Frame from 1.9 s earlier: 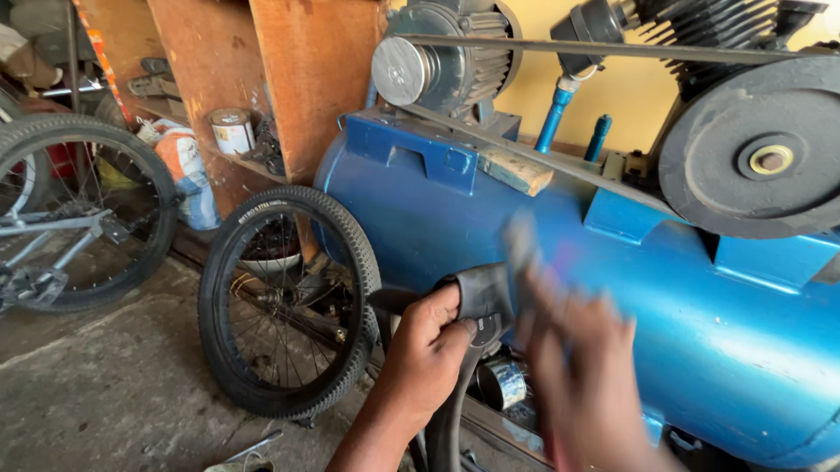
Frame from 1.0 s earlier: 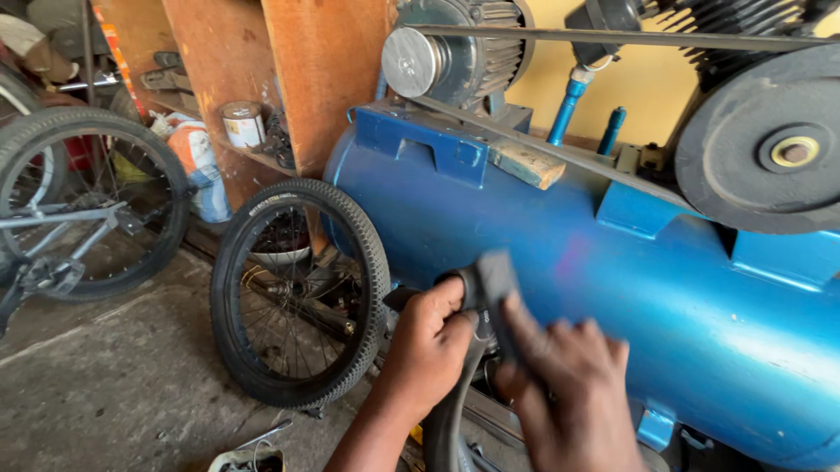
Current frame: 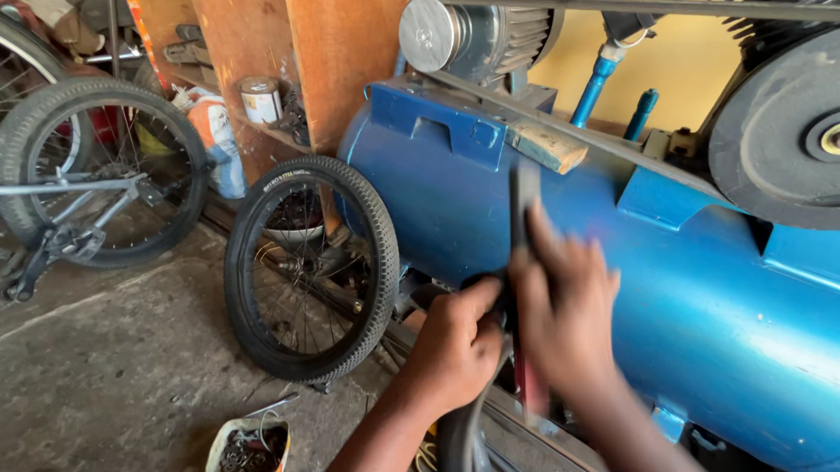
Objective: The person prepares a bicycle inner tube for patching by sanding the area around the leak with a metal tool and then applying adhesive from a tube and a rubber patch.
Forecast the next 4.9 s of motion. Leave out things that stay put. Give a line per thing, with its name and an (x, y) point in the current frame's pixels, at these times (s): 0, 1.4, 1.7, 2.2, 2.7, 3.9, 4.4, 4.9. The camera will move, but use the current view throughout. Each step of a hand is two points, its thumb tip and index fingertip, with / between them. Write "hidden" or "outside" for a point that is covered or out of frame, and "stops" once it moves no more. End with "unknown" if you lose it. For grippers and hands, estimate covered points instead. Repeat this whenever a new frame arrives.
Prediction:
black rubber inner tube: (496, 312) (510, 314) (503, 312) (503, 315) (493, 289) (508, 297) (504, 295) (487, 292)
black sanding stick with red end: (528, 286) (545, 240) (534, 327) (528, 267) (551, 325) (560, 236) (558, 305) (577, 273)
left hand: (496, 317)/(506, 312) (503, 330)/(517, 295) (503, 335)/(511, 282) (497, 333)/(510, 290) (493, 306)/(506, 284) (499, 314)/(514, 294) (501, 318)/(517, 274) (492, 311)/(496, 282)
right hand: (525, 263)/(537, 208) (538, 233)/(554, 176) (527, 316)/(536, 249) (523, 245)/(536, 195) (557, 332)/(547, 259) (558, 215)/(573, 169) (558, 292)/(570, 221) (574, 242)/(592, 192)

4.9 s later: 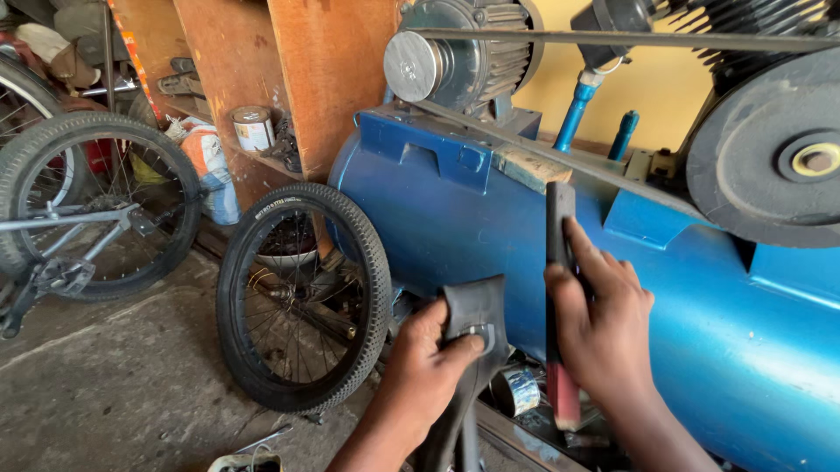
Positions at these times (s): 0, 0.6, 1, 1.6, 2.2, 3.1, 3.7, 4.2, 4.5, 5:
black rubber inner tube: (475, 321) (482, 332) (495, 340) (481, 357) (512, 355) (498, 346) (483, 339) (484, 355) (489, 347) (490, 345)
black sanding stick with red end: (560, 302) (539, 309) (546, 302) (512, 389) (552, 288) (562, 329) (537, 361) (518, 385) (565, 318) (586, 331)
left hand: (480, 340)/(483, 311) (474, 340)/(486, 320) (485, 346)/(496, 333) (491, 362)/(510, 343) (506, 374)/(515, 354) (488, 365)/(510, 335) (474, 357)/(489, 321) (479, 368)/(496, 330) (478, 362)/(499, 331) (494, 371)/(495, 311)
right hand: (556, 271)/(571, 222) (531, 276)/(539, 226) (545, 274)/(551, 223) (515, 393)/(517, 322) (554, 254)/(557, 215) (567, 301)/(566, 260) (538, 370)/(532, 301) (506, 380)/(516, 322) (562, 287)/(573, 237) (587, 276)/(561, 265)

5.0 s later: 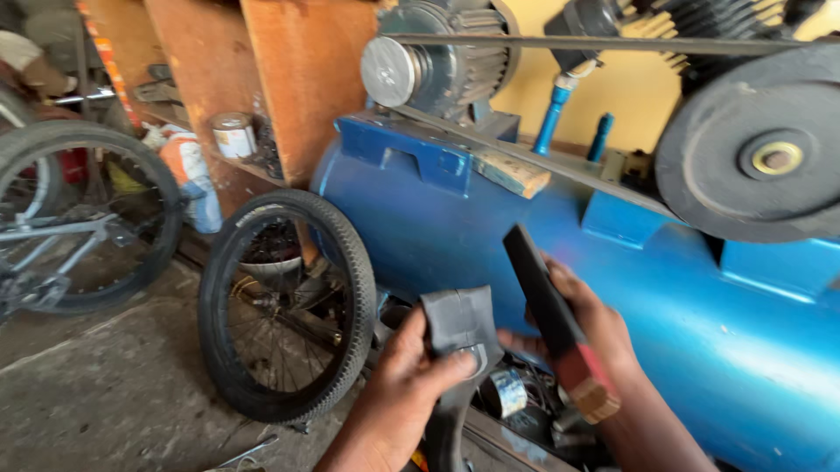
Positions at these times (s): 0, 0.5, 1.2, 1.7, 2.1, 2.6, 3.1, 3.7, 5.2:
black rubber inner tube: (462, 337) (483, 342) (476, 331) (449, 321) (459, 327) (469, 347) (467, 359) (474, 354) (471, 337)
black sanding stick with red end: (556, 319) (575, 263) (536, 338) (505, 356) (508, 343) (506, 387) (501, 396) (503, 295) (528, 277)
left hand: (466, 362)/(467, 303) (485, 389)/(493, 372) (469, 341)/(484, 327) (446, 330)/(453, 324) (450, 335)/(459, 332) (469, 356)/(480, 340) (471, 372)/(481, 340) (474, 380)/(480, 351) (461, 366)/(477, 313)
right hand: (555, 265)/(531, 256) (592, 220)/(558, 212) (530, 336)/(533, 278) (494, 347)/(500, 285) (507, 324)/(507, 265) (509, 394)/(495, 322) (502, 378)/(496, 309) (500, 263)/(510, 222) (534, 233)/(516, 217)

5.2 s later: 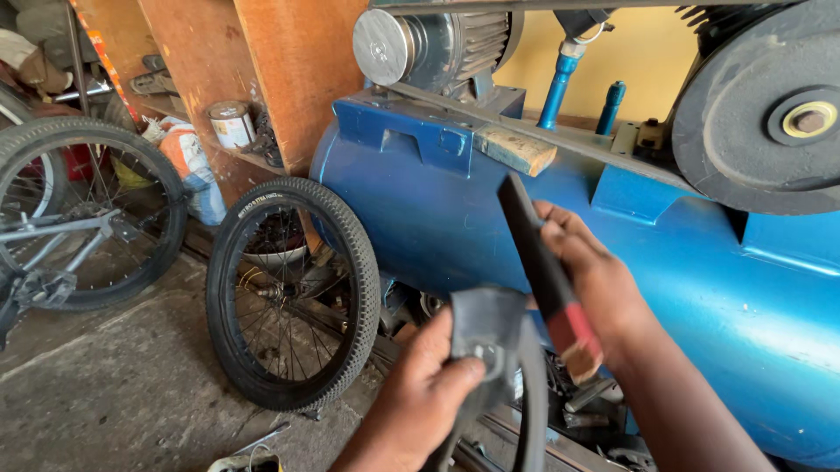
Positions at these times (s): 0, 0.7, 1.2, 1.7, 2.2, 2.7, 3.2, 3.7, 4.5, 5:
black rubber inner tube: (486, 338) (485, 333) (486, 335) (503, 336) (499, 343) (503, 346) (503, 347) (494, 344) (514, 352) (496, 346)
black sanding stick with red end: (547, 273) (530, 356) (549, 339) (554, 265) (536, 330) (548, 289) (570, 291) (568, 340) (574, 273) (530, 349)
left hand: (475, 369)/(493, 312) (483, 356)/(502, 295) (487, 356)/(503, 315) (509, 368)/(510, 361) (502, 366)/(525, 334) (500, 363)/(511, 349) (501, 372)/(515, 347) (499, 370)/(510, 341) (516, 384)/(530, 360) (498, 378)/(520, 345)
right hand: (554, 226)/(534, 208) (525, 355)/(528, 284) (562, 293)/(553, 254) (569, 217)/(536, 204) (532, 303)/(545, 243) (550, 264)/(568, 209) (569, 258)/(586, 211) (565, 309)/(573, 258) (584, 223)/(548, 213) (527, 329)/(541, 265)

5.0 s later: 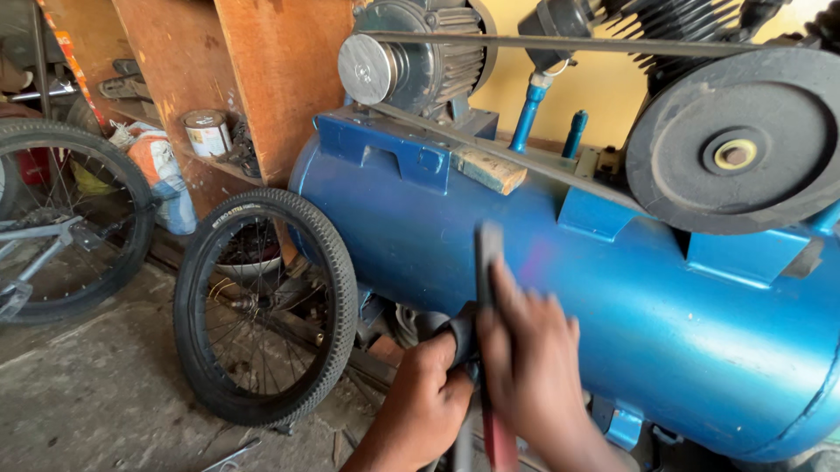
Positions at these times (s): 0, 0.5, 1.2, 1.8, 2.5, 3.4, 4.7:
black rubber inner tube: (463, 344) (464, 340) (456, 341) (472, 340) (456, 335) (447, 323) (449, 328)
black sanding stick with red end: (493, 344) (503, 288) (489, 364) (527, 288) (486, 341) (553, 302) (489, 342)
left hand: (465, 373)/(485, 342) (465, 364)/(470, 352) (461, 369)/(459, 350) (472, 366)/(480, 334) (463, 372)/(479, 341) (450, 354)/(452, 300) (469, 345)/(482, 324)
right hand: (490, 326)/(502, 267) (503, 263)/(514, 214) (486, 356)/(488, 294) (524, 267)/(538, 218) (485, 322)/(487, 268) (550, 278)/(559, 226) (480, 344)/(485, 276)

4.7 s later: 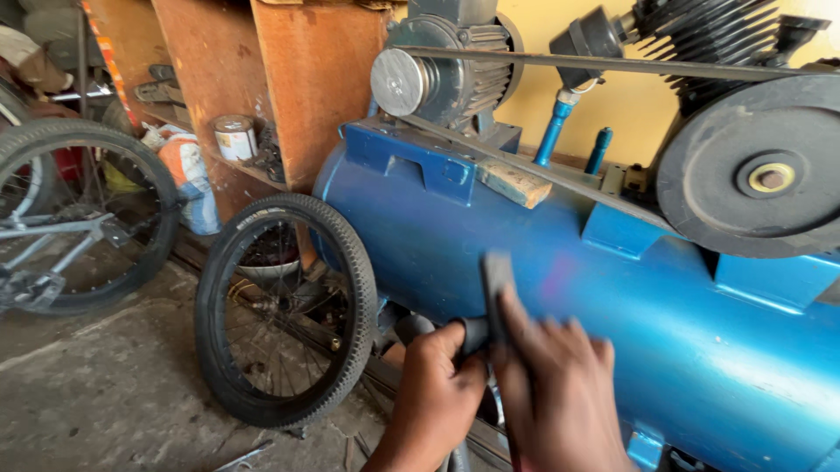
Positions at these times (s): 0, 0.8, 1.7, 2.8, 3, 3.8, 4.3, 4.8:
black rubber inner tube: (470, 341) (480, 355) (478, 361) (485, 368) (483, 366) (452, 342) (412, 348) (417, 351)
black sanding stick with red end: (509, 357) (527, 407) (517, 399) outside outside outside outside hidden
left hand: (490, 359)/(503, 339) (494, 361)/(504, 337) (488, 383)/(499, 360) (474, 395)/(493, 349) (464, 390)/(487, 346) (450, 358)/(458, 310) (411, 320)/(412, 319) (411, 317)/(418, 328)
right hand: (503, 359)/(510, 290) (514, 419)/(524, 346) (519, 405)/(520, 334) (592, 264)/(516, 255) (558, 280)/(521, 269) (529, 316)/(499, 335) outside outside

